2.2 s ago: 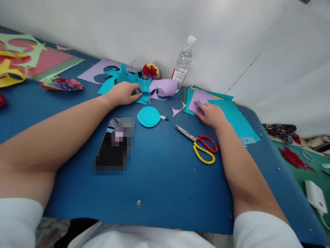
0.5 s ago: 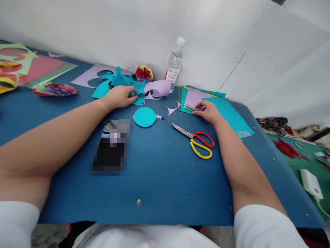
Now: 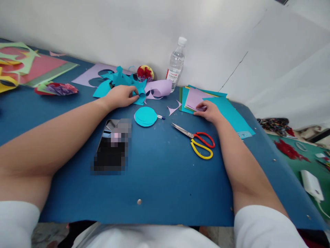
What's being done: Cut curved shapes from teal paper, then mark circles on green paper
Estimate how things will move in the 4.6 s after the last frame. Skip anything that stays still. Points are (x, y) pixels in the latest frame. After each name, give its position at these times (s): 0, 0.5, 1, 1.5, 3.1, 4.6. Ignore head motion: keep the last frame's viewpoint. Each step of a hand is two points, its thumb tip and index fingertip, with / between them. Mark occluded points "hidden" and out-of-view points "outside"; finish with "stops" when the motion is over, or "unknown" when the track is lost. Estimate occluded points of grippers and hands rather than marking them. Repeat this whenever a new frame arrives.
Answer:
light green paper sheet: (189, 108) (191, 105) (191, 105) (191, 105) (199, 97) (244, 73)
uncut lilac paper sheet: (196, 98) (197, 97) (197, 96) (197, 96) (205, 87) (197, 85)
left hand: (137, 97)/(136, 95) (136, 97)/(136, 94) (137, 98)/(136, 95) (137, 97)/(136, 95) (137, 97)/(137, 94) (137, 86)/(139, 88)

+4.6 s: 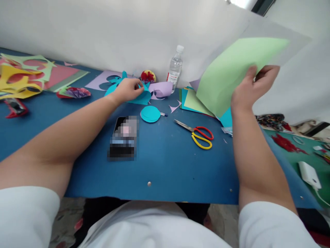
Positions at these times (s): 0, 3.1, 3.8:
light green paper sheet: (235, 72) (195, 99) (209, 82)
black smartphone: (124, 137) (124, 137) (112, 132)
left hand: (142, 88)/(143, 90) (148, 117)/(134, 100) (139, 123)/(132, 100)
right hand: (258, 64)/(249, 70) (207, 103)/(208, 97) (235, 99)/(235, 103)

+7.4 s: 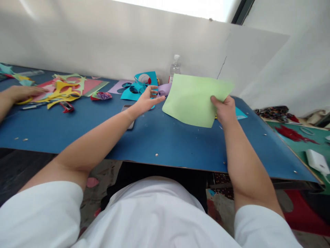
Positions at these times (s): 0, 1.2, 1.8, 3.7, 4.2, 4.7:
light green paper sheet: hidden (182, 104) (194, 106) (174, 99) (173, 101) (174, 120)
left hand: (164, 97)/(158, 88) (161, 97)/(155, 89) (163, 102)/(159, 94) (149, 92)/(142, 86) unknown

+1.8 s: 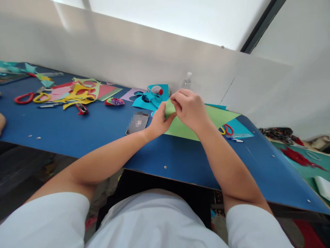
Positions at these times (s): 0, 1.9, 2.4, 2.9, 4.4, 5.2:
light green paper sheet: (206, 121) (185, 111) (184, 112) (184, 131) (186, 142) (193, 117)
left hand: (177, 113)/(173, 105) (163, 102)/(156, 96) unknown
right hand: (173, 99)/(167, 101) (212, 112)/(216, 112) (212, 113)/(220, 102) (213, 130)/(212, 113) (209, 133)/(206, 129) (228, 108)/(227, 105)

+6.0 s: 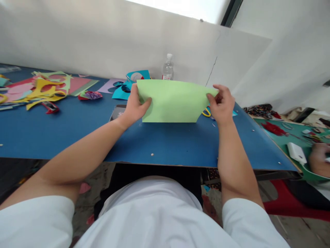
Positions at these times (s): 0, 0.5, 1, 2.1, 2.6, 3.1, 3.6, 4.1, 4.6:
light green paper sheet: (173, 101) (174, 102) (181, 115) (179, 128) (179, 129) (178, 132) (181, 133) stops
right hand: (204, 93)/(209, 85) (208, 91)/(208, 88) (207, 97)/(208, 93) (198, 109)/(197, 105) (197, 110)/(196, 107) (198, 121)/(196, 114) (203, 125)/(199, 120) (204, 125)/(200, 121) (201, 123)/(197, 123)

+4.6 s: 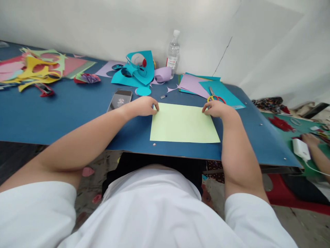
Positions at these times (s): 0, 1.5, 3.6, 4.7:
clear plastic ruler: (238, 107) hidden (228, 125) hidden
left hand: (155, 112)/(157, 111) (152, 132)/(158, 111) (152, 132)/(158, 112) (161, 117)/(158, 113)
right hand: (205, 114)/(201, 114) (225, 114)/(223, 112) (223, 125)/(231, 120) unknown

